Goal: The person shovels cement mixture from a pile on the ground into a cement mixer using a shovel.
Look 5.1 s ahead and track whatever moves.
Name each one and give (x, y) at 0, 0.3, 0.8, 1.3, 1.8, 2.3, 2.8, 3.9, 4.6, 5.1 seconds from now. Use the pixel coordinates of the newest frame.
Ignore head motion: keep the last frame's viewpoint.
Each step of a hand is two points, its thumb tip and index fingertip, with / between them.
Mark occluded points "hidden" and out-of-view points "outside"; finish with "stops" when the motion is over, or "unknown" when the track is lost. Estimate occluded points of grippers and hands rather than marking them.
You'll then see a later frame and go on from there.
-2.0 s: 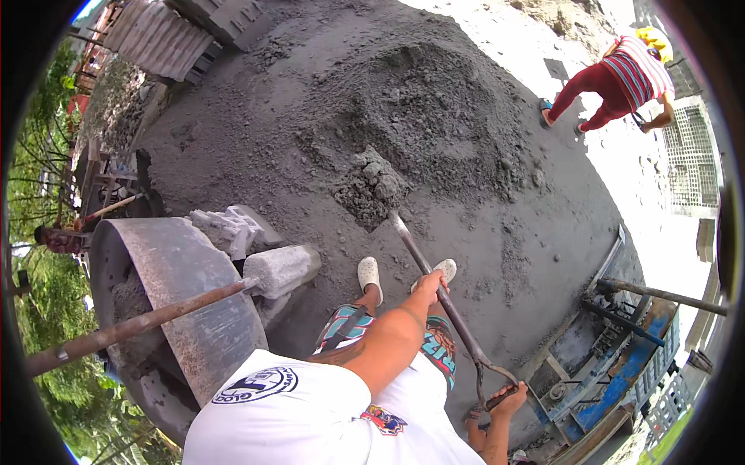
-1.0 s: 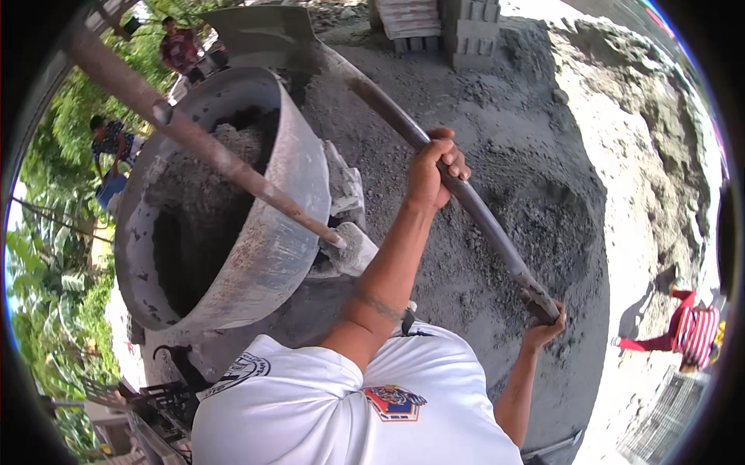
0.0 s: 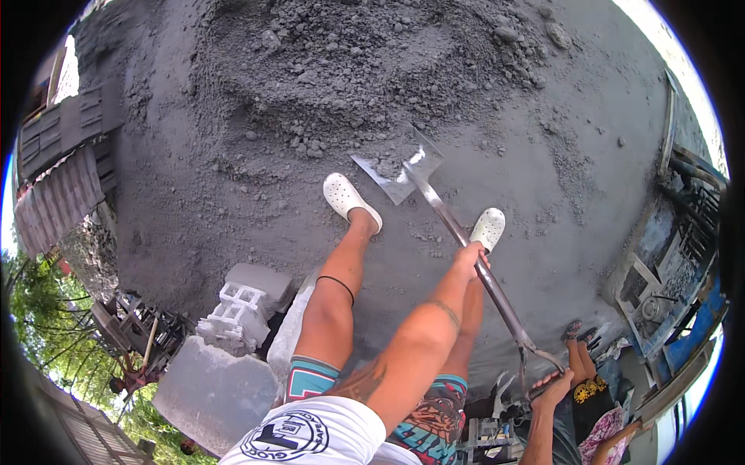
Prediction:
metal shovel with D-handle: (461, 238) (389, 198) (413, 249) (504, 323) (251, 386) outside outside (512, 233) (439, 213) (489, 318)
left hand: (481, 244)/(478, 248) (399, 185)/(398, 189) (431, 232)/(431, 238) (525, 292)/(523, 300) (266, 372)/(273, 375) outside unknown
right hand: (565, 370)/(551, 376) (499, 322)/(483, 327) (561, 356)/(549, 364) (622, 410)/(610, 416) (511, 382)/(496, 384) outside outside (596, 361)/(584, 367) (558, 356)/(545, 361) (604, 404)/(591, 411)

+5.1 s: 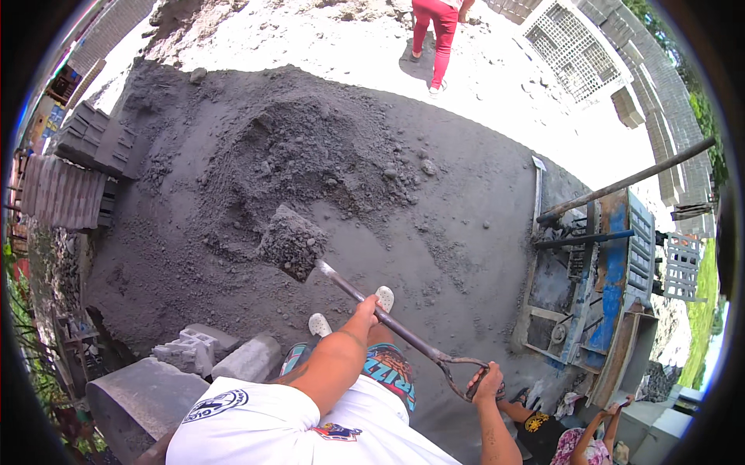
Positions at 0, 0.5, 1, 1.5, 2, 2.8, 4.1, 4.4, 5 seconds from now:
metal shovel with D-handle: (365, 302) (214, 320) (142, 406) (113, 372) (389, 251) (387, 223) (336, 327) (187, 344) (154, 394)
left hand: (376, 295)/(376, 299) (228, 311)/(232, 314) (136, 387)/(145, 392) (74, 364)/(86, 369) (387, 229)/(383, 243) (391, 233)/(390, 234) (353, 314)/(353, 316) (196, 324)/(203, 329) (148, 368)/(158, 375)
right hand: (493, 361)/(483, 370) (376, 309)/(371, 323) (219, 321)/(231, 316) (318, 322)/(297, 320) (481, 344)/(471, 348) (460, 279)/(452, 282) (478, 369)/(470, 378) (358, 327)/(353, 338) (304, 373)/(308, 368)

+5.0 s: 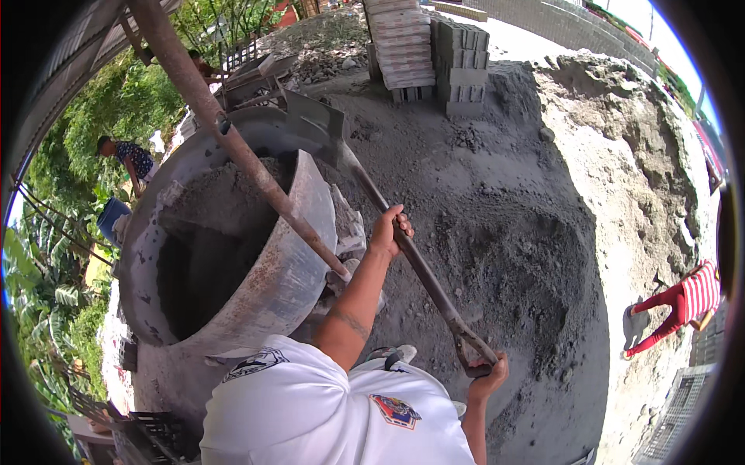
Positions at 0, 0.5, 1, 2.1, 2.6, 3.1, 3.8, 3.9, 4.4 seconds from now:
metal shovel with D-handle: (388, 216) (581, 336) (472, 455) (530, 362) (498, 375) (438, 244) (393, 205) (433, 199) (484, 373)
left hand: (404, 205)/(399, 217) (590, 318)/(581, 322) (467, 461)/(462, 461) (520, 369)/(516, 369) (492, 378)/(488, 380) (447, 248)/(447, 253) (403, 186)/(399, 196) (448, 192)/(447, 199) (480, 384)/(477, 384)
right hand: (505, 365)/(488, 364) (529, 454)/(521, 447) outside (489, 456)/(484, 451) outside (515, 369)/(500, 371) (523, 342)/(510, 338) (539, 361)/(524, 356) outside

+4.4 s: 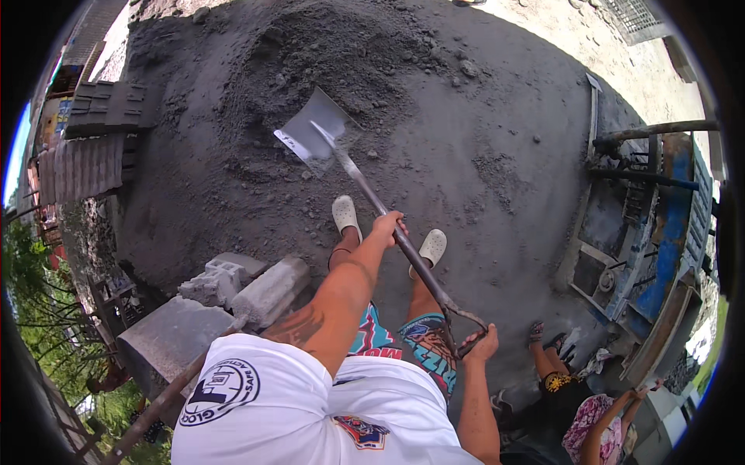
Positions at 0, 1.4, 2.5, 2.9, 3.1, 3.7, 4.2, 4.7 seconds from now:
metal shovel with D-handle: (384, 213) (304, 174) (256, 289) (438, 316) (434, 317) (313, 180) (280, 206) (141, 337)
left hand: (403, 216)/(401, 221) (328, 170)/(329, 173) (242, 260)/(251, 267) (447, 313)/(445, 315) (446, 320)/(444, 321) (327, 182)/(329, 188) (299, 206)/(302, 212) (135, 314)/(143, 313)
right hand: (496, 327)/(485, 334) (453, 213)/(445, 226) (408, 292)/(405, 302) (505, 398)/(495, 404) (497, 403)/(484, 408) (364, 245)/(356, 251) (399, 262)/(391, 273) (219, 305)/(233, 305)

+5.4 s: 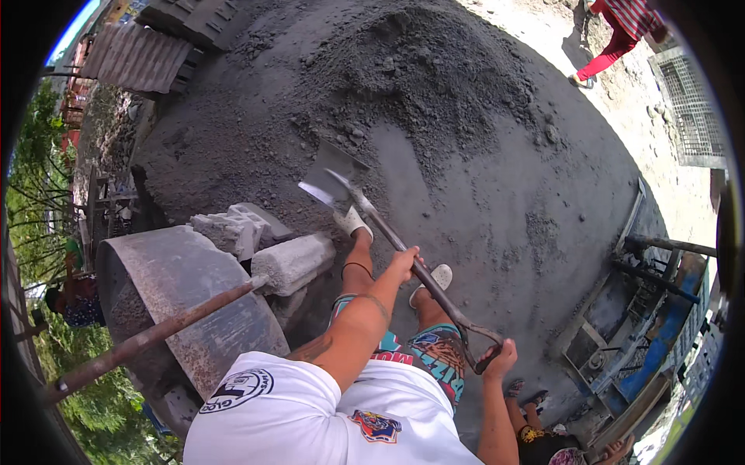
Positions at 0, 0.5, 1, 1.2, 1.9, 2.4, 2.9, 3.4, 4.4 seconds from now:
metal shovel with D-handle: (404, 251) (402, 216) (347, 168) (332, 169) (135, 275) (354, 239) (495, 294) (481, 296) (469, 249)
left hand: (414, 246)/(414, 252) (410, 223)/(411, 227) (360, 175)/(361, 181) (347, 175)/(348, 181) (138, 239)/(150, 237) (141, 451)/(151, 402) unknown
right hand: (509, 339)/(499, 345) (473, 285)/(461, 293) (409, 235)/(399, 239) (422, 244)/(412, 250) (262, 281)/(282, 277) (414, 310)/(427, 302) (510, 337)/(506, 347) (493, 333)/(486, 341) (509, 260)/(511, 279)

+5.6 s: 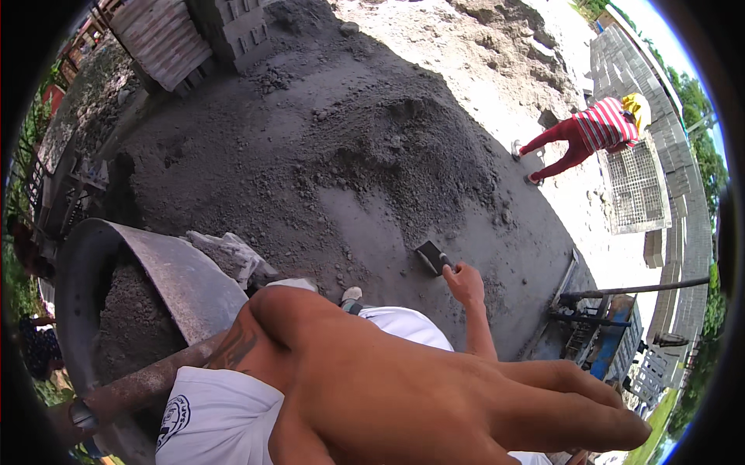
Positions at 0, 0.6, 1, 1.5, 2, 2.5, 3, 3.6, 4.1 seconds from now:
metal shovel with D-handle: (445, 264) (505, 271) (465, 316) (432, 242) (429, 238) (451, 288) (364, 234) (255, 248) (463, 182)
left hand: outside (512, 272)/(498, 277) (462, 326)/(460, 329) (430, 256)/(430, 257) (428, 251)/(427, 252) (454, 299)/(452, 302) (388, 238)/(389, 242) (261, 227)/(271, 243) (458, 141)/(466, 152)
right hand: (451, 269)/(460, 279) (521, 298)/(516, 307) (506, 390)/(500, 391) (477, 306)/(471, 307) (467, 308)/(461, 309) (515, 364)/(509, 368) (484, 290)/(476, 297) (446, 266)/(435, 267) (529, 284)/(518, 287)

